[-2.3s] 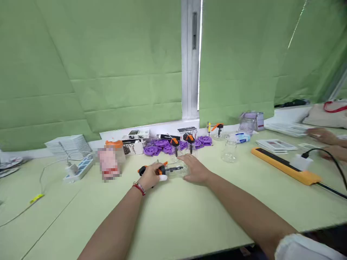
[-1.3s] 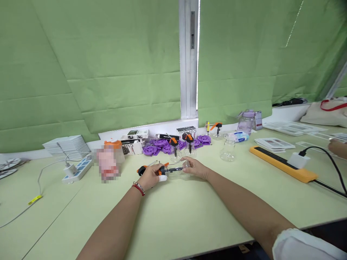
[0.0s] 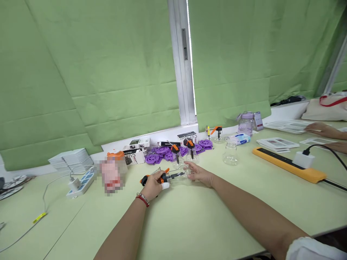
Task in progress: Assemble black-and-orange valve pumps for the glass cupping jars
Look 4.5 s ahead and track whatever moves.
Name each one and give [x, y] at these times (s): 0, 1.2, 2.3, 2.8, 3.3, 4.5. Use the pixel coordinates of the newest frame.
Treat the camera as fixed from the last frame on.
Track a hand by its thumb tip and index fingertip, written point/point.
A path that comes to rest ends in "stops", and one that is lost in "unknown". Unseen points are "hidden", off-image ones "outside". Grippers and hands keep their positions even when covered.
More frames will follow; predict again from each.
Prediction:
left hand: [170, 185]/[170, 173] [171, 184]/[170, 175] [170, 185]/[170, 177] [171, 183]/[170, 179] [169, 180]/[168, 177] [163, 168]/[165, 176]
right hand: [187, 176]/[183, 165] [187, 168]/[186, 169] [190, 183]/[182, 163] [190, 181]/[182, 162] [191, 181]/[183, 160] [187, 180]/[181, 165]

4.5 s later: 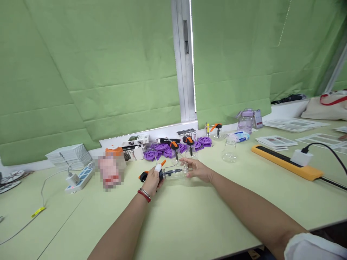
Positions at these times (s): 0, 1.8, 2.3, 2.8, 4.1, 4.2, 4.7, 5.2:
right hand: [186, 177]/[180, 161] [186, 160]/[184, 175] [185, 170]/[179, 161] [185, 170]/[180, 158] [183, 164]/[179, 166] stops

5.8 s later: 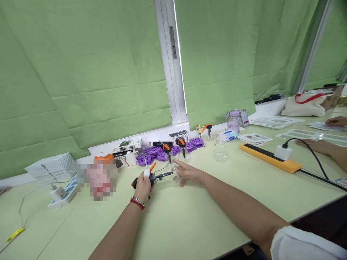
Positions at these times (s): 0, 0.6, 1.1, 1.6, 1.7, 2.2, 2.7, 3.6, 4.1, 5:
black-and-orange valve pump: [155, 178] [155, 177] [157, 179] [156, 168] [156, 167] [156, 160] [154, 153] stops
clear glass jar: [169, 174] [168, 174] [172, 177] [171, 181] [169, 181] [159, 174] [156, 163] stops
black-and-orange valve pump: [134, 183] [134, 183] [134, 183] [134, 183] [134, 183] [134, 183] [144, 186] [151, 188] [148, 183] [155, 180]
clear glass jar: [220, 150] [220, 150] [220, 150] [220, 150] [220, 150] [220, 150] [220, 150] [219, 147] [185, 163] [170, 176]
left hand: [150, 169]/[153, 177] [148, 169]/[152, 176] [154, 170]/[154, 177] [168, 178]/[161, 166] [166, 176]/[161, 167] [157, 176]/[154, 164] [143, 183]/[145, 180] [153, 186]/[152, 182] [150, 181]/[145, 176] [154, 177]/[151, 170]
right hand: [176, 170]/[172, 163] [176, 172]/[172, 162] [178, 165]/[175, 176] [174, 170]/[171, 181] [172, 172]/[170, 181] [167, 196]/[160, 189] [159, 188]/[157, 178] [212, 155]/[227, 148] [191, 166]/[188, 154] [177, 186]/[172, 168]

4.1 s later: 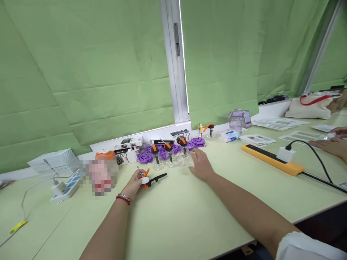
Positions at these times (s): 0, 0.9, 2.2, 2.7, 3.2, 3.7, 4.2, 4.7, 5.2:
black-and-orange valve pump: [149, 181] [156, 178] [158, 182] [157, 180] stops
clear glass jar: [186, 162] [171, 175] [171, 182] [170, 178] stops
left hand: [150, 178]/[146, 174] [155, 175]/[152, 168] [158, 170]/[159, 180] [157, 170]/[157, 177] stops
right hand: [191, 165]/[189, 153] [178, 184]/[173, 167] [176, 177]/[173, 170] [178, 181]/[174, 162] [178, 168]/[174, 167] [179, 169]/[175, 173] [180, 165]/[174, 170] [180, 166]/[174, 174] [179, 168]/[174, 173]

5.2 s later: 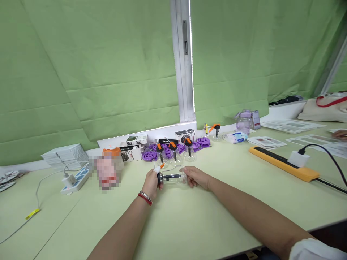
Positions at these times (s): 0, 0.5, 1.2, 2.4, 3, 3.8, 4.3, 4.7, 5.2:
black-and-orange valve pump: [162, 177] [163, 178] [161, 176] [159, 176] [162, 178] [161, 177] [175, 169] [212, 140] [202, 143]
clear glass jar: [175, 176] [177, 177] [175, 175] [173, 174] [176, 177] [175, 176] [184, 172] [208, 153] [203, 156]
left hand: [160, 166]/[160, 174] [160, 167]/[161, 174] [157, 166]/[160, 172] [155, 166]/[157, 173] [157, 168]/[159, 175] [157, 167]/[159, 175] [175, 179]/[173, 168] [158, 175]/[153, 163] [156, 177]/[152, 170]
right hand: [183, 167]/[179, 172] [185, 166]/[179, 174] [183, 174]/[179, 163] [183, 175]/[178, 164] [183, 169]/[180, 171] [182, 168]/[179, 169] [181, 181]/[180, 161] [203, 153]/[213, 146] [201, 158]/[208, 150]

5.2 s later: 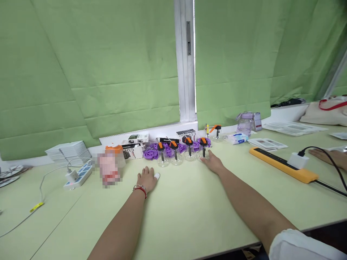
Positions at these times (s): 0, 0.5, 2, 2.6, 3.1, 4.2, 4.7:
black-and-orange valve pump: [161, 148] [161, 148] [160, 151] [154, 173] [159, 175] [156, 176] [156, 175]
clear glass jar: [163, 160] [163, 160] [164, 163] [156, 192] [161, 194] [156, 195] [155, 195]
left hand: [157, 175]/[153, 168] [156, 176]/[153, 168] [161, 156]/[161, 150] [154, 167]/[156, 166] [159, 166]/[161, 169] stops
right hand: [202, 157]/[209, 150] [201, 157]/[211, 149] [178, 186]/[175, 172] [180, 160]/[179, 169] [175, 162]/[177, 171] [174, 167]/[175, 170] [177, 169]/[175, 169]

